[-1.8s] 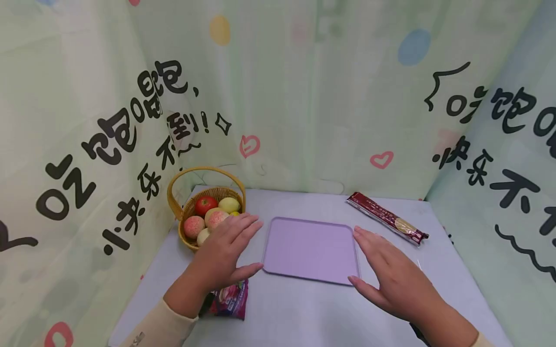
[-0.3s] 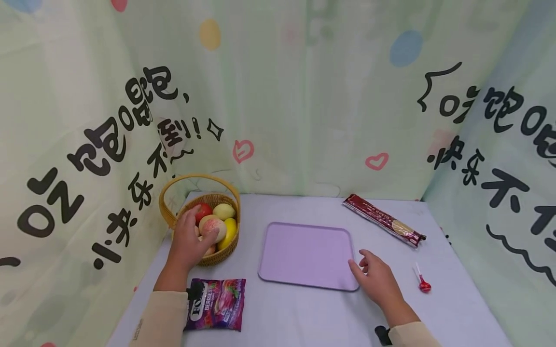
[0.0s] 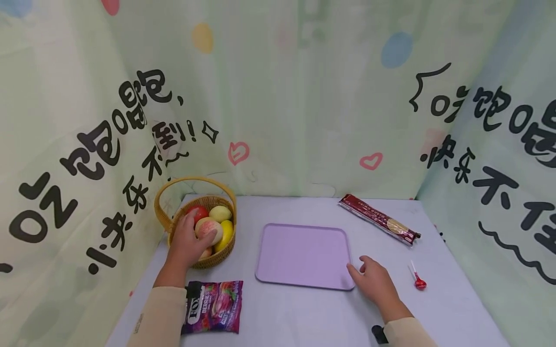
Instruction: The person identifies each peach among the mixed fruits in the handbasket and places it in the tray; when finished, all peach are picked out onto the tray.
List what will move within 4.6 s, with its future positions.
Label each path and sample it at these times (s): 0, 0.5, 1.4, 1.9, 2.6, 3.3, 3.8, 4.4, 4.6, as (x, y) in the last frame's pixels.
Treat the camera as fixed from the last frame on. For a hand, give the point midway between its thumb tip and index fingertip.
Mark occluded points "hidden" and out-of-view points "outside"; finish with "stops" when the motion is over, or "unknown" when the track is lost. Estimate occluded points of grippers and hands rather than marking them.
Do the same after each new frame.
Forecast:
pink speckled peach: (208, 230) (208, 230) (213, 231) (212, 233) (213, 233) (214, 231) (224, 224) (242, 220) (247, 220)
left hand: (216, 218) (219, 220) (227, 224) (230, 230) (229, 231) (229, 225) (239, 220) (256, 215) (262, 215)
right hand: (359, 261) (360, 270) stops

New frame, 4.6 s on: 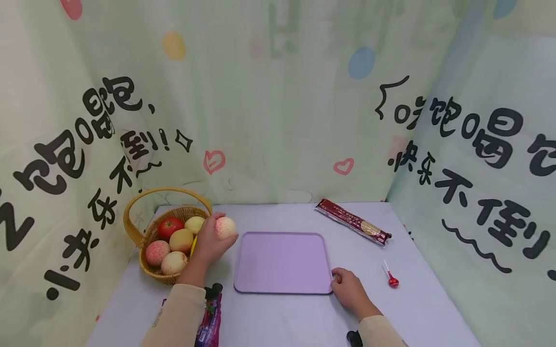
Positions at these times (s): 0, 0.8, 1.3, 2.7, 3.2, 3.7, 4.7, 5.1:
pink speckled peach: (224, 228) (240, 233) (248, 236) (254, 242) (256, 241) (257, 243) (258, 247) (258, 247)
left hand: (240, 223) (255, 228) (262, 231) (268, 237) stops

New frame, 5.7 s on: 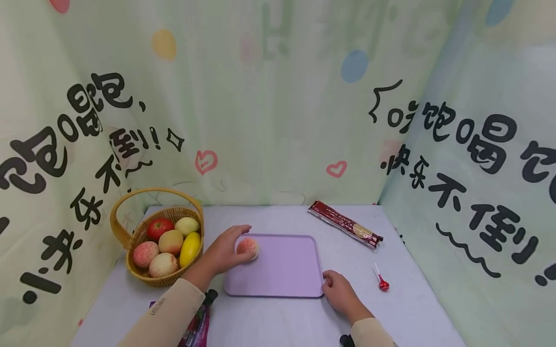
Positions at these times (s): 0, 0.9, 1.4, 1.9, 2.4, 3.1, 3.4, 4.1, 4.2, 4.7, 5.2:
left hand: (262, 239) (248, 232) (224, 226) (208, 229) (199, 234) (194, 242) (192, 245) (190, 251) (190, 251) (186, 253) (182, 256)

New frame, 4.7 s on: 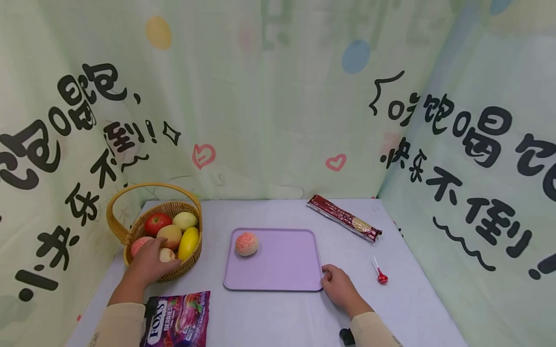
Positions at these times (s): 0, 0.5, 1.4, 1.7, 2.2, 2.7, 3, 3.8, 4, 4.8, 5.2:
pale cream and pink peach: (165, 257) (165, 257) (166, 258) (167, 259) (167, 259) (163, 257) (161, 254) (160, 245) (161, 243) (168, 237) (174, 237)
left hand: (185, 249) (181, 251) (182, 253) (181, 253) (182, 252) (179, 253) (176, 251) (174, 240) (175, 237) (182, 230) (189, 231)

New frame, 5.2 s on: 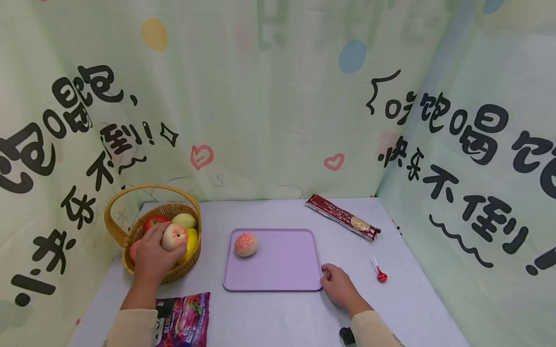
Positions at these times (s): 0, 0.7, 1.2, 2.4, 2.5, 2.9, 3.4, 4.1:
pale cream and pink peach: (174, 238) (195, 241) (207, 243) (233, 238) (236, 238) (243, 237) (249, 233) (255, 232)
left hand: (188, 232) (209, 235) (219, 237) (247, 234) (249, 234) (256, 233) (262, 229) (268, 228)

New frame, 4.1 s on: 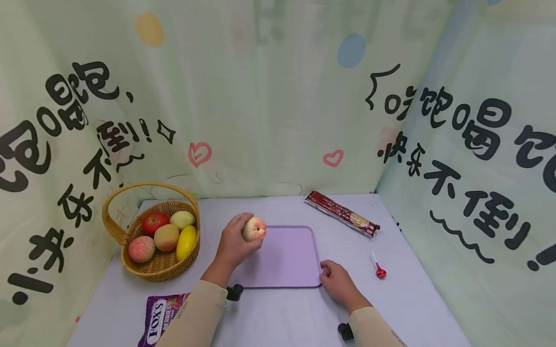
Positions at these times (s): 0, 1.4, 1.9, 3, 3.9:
pale cream and pink peach: (254, 229) (265, 231) (269, 233) (276, 238) (280, 242)
left hand: (266, 226) (276, 227) (280, 228) (288, 234) (291, 238)

